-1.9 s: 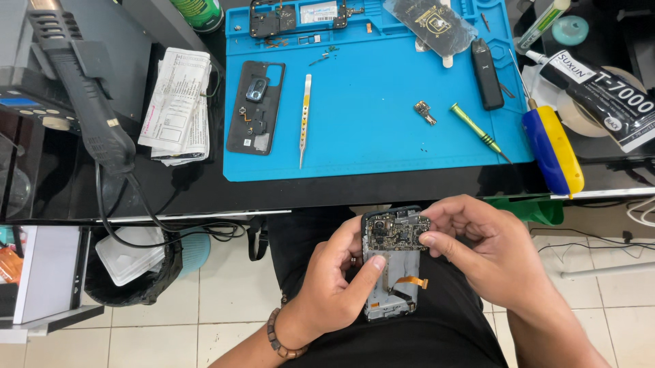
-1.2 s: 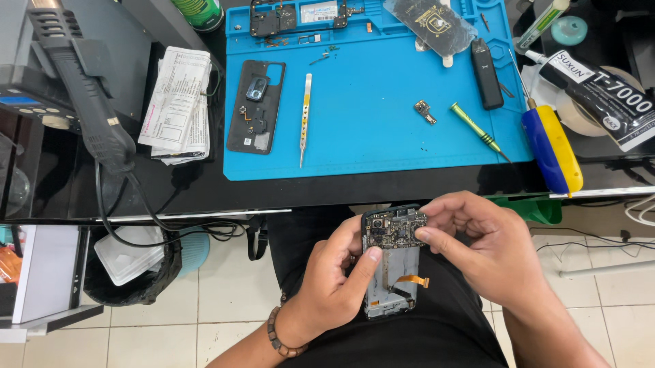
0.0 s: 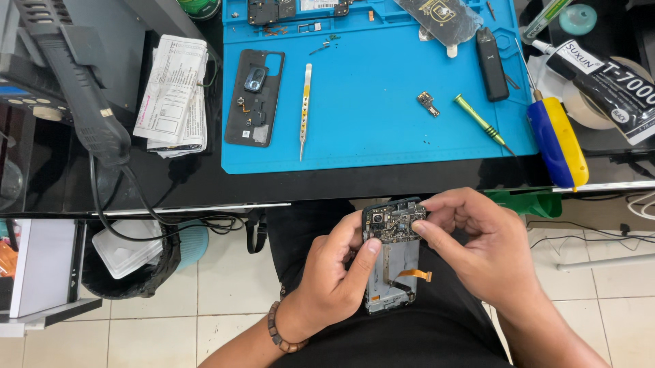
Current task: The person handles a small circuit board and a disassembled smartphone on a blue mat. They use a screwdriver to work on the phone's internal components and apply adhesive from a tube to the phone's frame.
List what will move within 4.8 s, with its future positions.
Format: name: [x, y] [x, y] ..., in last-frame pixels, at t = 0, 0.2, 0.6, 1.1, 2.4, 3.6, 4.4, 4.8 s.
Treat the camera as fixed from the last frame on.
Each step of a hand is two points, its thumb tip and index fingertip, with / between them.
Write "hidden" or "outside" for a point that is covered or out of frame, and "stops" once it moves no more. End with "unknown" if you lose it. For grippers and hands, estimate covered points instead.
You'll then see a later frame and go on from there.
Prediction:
black phone motherboard: [394, 223] [396, 222] [395, 224] [394, 223] [389, 212] [371, 154] stops
phone display chassis with orange flex cable: [391, 258] [392, 256] [392, 257] [392, 256] [386, 240] [365, 179] [360, 181] [363, 173]
translucent plastic sheet with gold logo: [439, 12] [439, 12] [439, 12] [439, 12] [439, 12] [439, 12] [424, 10] [419, 9]
left hand: [375, 242]/[388, 214] [376, 242]/[389, 214] [375, 240]/[389, 217] [377, 241]/[390, 216] [377, 230]/[387, 224] [360, 163]/[346, 191] [357, 162]/[376, 162] [359, 156]/[379, 149]
right hand: [417, 224]/[423, 210] [417, 223]/[427, 209] [417, 225]/[428, 213] [417, 223]/[427, 212] [419, 213]/[419, 208] [393, 78]/[394, 48] outside [400, 39]/outside

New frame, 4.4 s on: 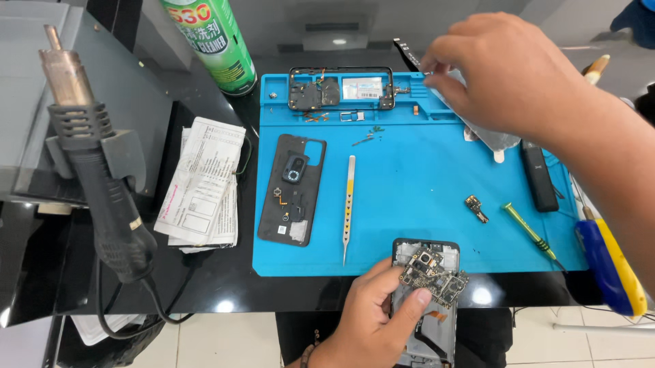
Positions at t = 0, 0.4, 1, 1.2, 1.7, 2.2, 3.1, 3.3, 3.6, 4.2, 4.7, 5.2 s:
black phone motherboard: [433, 276] [435, 275] [438, 277] [437, 279] [433, 275] [433, 260] [445, 212] [458, 204] [447, 220] [453, 224] stops
phone display chassis with orange flex cable: [425, 305] [426, 302] [429, 305] [425, 309] [418, 304] [419, 298] [402, 244] [390, 232] [399, 231] [404, 228] [403, 223] [408, 225]
translucent plastic sheet with gold logo: [473, 110] [458, 100] [482, 67] [499, 68] [493, 93] [487, 118] stops
left hand: [424, 287]/[437, 278] [428, 282]/[438, 262] [431, 286]/[442, 272] [430, 285]/[438, 271] [425, 282]/[431, 285] [425, 270]/[433, 253] [416, 217]/[416, 206] [396, 209]/[387, 179] [404, 212]/[383, 163] [395, 216]/[381, 178] [388, 216]/[371, 172] [392, 214]/[375, 169]
right hand: [431, 78]/[431, 69] [445, 132]/[451, 69] [502, 88]/[494, 74] [529, 68]/[537, 61] [499, 101]/[497, 86] [468, 267]/[456, 238] [475, 221]/[476, 215] [485, 218]/[487, 214] [465, 233]/[475, 225] [469, 247]/[478, 224] [468, 243]/[480, 227] [468, 235]/[476, 225]

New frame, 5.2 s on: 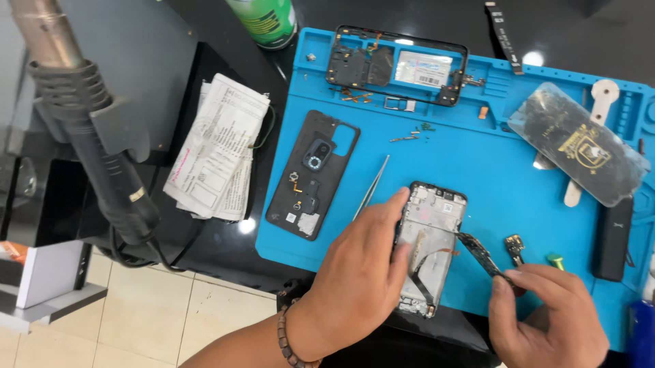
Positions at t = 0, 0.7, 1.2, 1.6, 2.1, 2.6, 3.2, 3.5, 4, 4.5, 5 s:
black phone motherboard: [482, 257] [494, 258] [501, 295] [497, 280] [487, 273] [482, 270] [482, 267] [489, 269] [490, 268] [483, 267] [478, 266]
translucent plastic sheet with gold logo: [578, 144] [578, 144] [578, 144] [578, 144] [578, 144] [578, 144] [578, 144] [590, 154] outside [612, 139] [612, 139]
black phone mid-frame: [397, 65] [397, 65] [397, 65] [397, 65] [397, 65] [397, 65] [397, 65] [397, 65] [397, 65] [402, 69] [399, 49]
left hand: [412, 246]/[408, 191] [295, 215]/[287, 198] [299, 201]/[298, 197] [374, 166]/[370, 137] [348, 93]/[372, 18] [337, 89]/outside [428, 117]/[472, 54] [537, 124]/[569, 124] outside/[638, 75] [411, 102]/[454, 9] [376, 89]/[404, 8]
right hand: [495, 275]/[509, 269] [510, 275]/[526, 273] [520, 312]/[525, 315] [516, 295]/[519, 294] [505, 281]/[504, 280] [494, 277]/[499, 274] [493, 276]/[497, 271] [503, 278]/[507, 274] [499, 278]/[505, 274] [489, 278]/[495, 272] [488, 277]/[493, 269]

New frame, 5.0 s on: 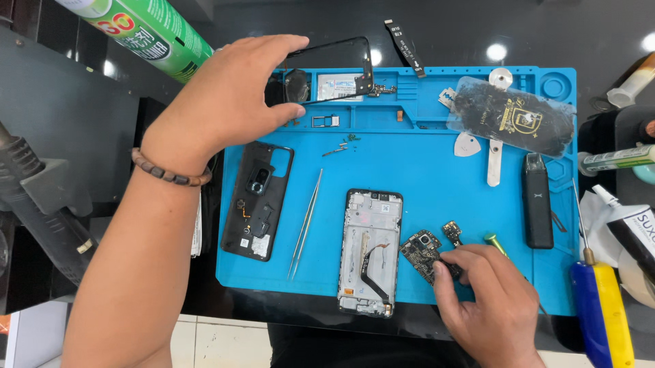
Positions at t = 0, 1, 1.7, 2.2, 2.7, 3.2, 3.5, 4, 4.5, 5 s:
black phone motherboard: [425, 256] [425, 256] [426, 256] [428, 257] [459, 197] [461, 181] stops
black phone mid-frame: [312, 74] [313, 90] [313, 98] stops
tiny thin flex connector strip: [335, 150] [335, 150] [335, 150] [335, 150] [341, 146] [346, 142] [344, 158] [325, 226] [327, 232] [335, 245]
left hand: [297, 112]/[303, 40] [302, 125]/[307, 57] [338, 210]/[323, 208] [322, 204]/[313, 191] [338, 163]/[330, 156] [323, 144]/[331, 151] [331, 164]/[326, 174] [314, 237]/[317, 246] [315, 244]/[315, 247] [331, 289]/[329, 269]
right hand: [438, 265]/[441, 257] [439, 262]/[443, 257] [439, 262]/[443, 258] [443, 259]/[446, 258] [484, 212]/[482, 209] [468, 197]/[476, 188] [461, 227]/[470, 221] [332, 295]/[375, 210] [337, 289]/[379, 209] [371, 296]/[403, 216]

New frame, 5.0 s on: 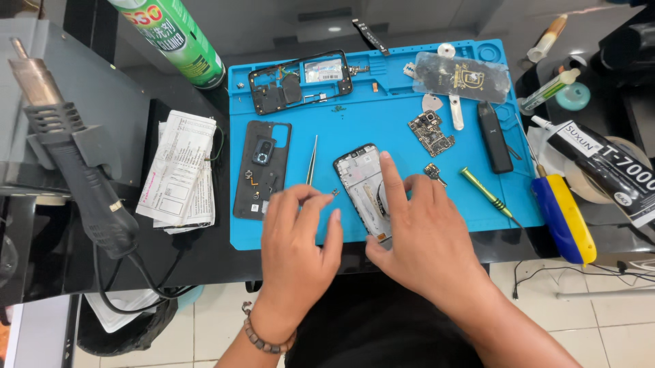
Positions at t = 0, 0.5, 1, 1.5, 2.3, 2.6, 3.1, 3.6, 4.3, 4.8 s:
phone display chassis with orange flex cable: [369, 194] [384, 194] [393, 286] [415, 317] [404, 350] [405, 351] [405, 349] [409, 351] [406, 349] [404, 348]
blue and yellow electric screwdriver: [563, 218] [563, 218] [563, 218] [553, 205] [525, 333] [524, 332] [522, 333] [524, 333] [517, 329] [513, 329]
left hand: [335, 210]/[331, 198] [384, 279]/[356, 227] [388, 277]/[429, 270] [367, 286]/[435, 267] [366, 306]/[433, 299] [368, 309]/[434, 306] [367, 307]/[431, 306] [373, 313]/[434, 306] [370, 313]/[433, 310] [370, 320]/[427, 304]
right hand: [370, 238]/[386, 155] [387, 238]/[407, 164] [481, 298]/[502, 265] [540, 220]/[576, 215] [509, 350]/[503, 312] [506, 351]/[498, 304] [507, 344]/[496, 306] [506, 341]/[504, 317] [499, 334]/[506, 310] [495, 333]/[501, 310]

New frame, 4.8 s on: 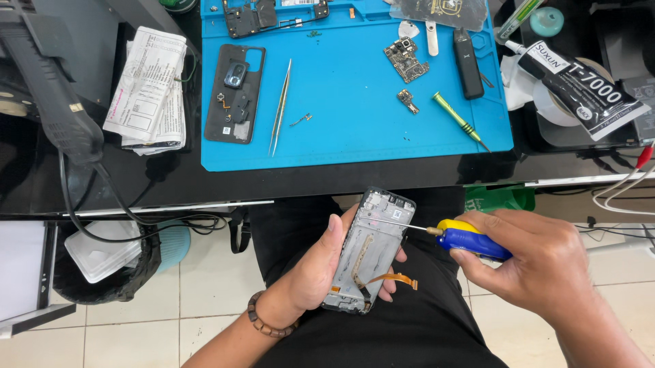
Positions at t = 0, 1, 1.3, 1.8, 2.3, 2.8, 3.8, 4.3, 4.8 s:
phone display chassis with orange flex cable: [368, 251] [365, 249] [364, 246] [332, 208] [320, 219] [342, 212] [352, 208] [359, 156] [353, 134]
blue and yellow electric screwdriver: [475, 240] [479, 243] [478, 244] [500, 187] [398, 106] [523, 114] [511, 113] stops
black T-7000 adhesive tube: [579, 88] [579, 88] [579, 88] [579, 88] [579, 88] [579, 88] [579, 88] [566, 75] [581, 57]
left hand: [335, 218]/[394, 215] [324, 216]/[388, 208] [322, 218]/[388, 208] [329, 229]/[336, 179] [324, 216]/[331, 185] [345, 207]/[353, 179] [354, 207]/[359, 180] [355, 157]/[352, 120] [350, 134]/[347, 111]
right hand: [458, 243]/[465, 223] [463, 250]/[469, 224] [462, 249]/[466, 230] [486, 193]/[494, 162] [389, 120]/[404, 84] [511, 119]/[538, 97] [576, 101]/[582, 85] [557, 92]/[586, 60] [597, 56]/[604, 54]

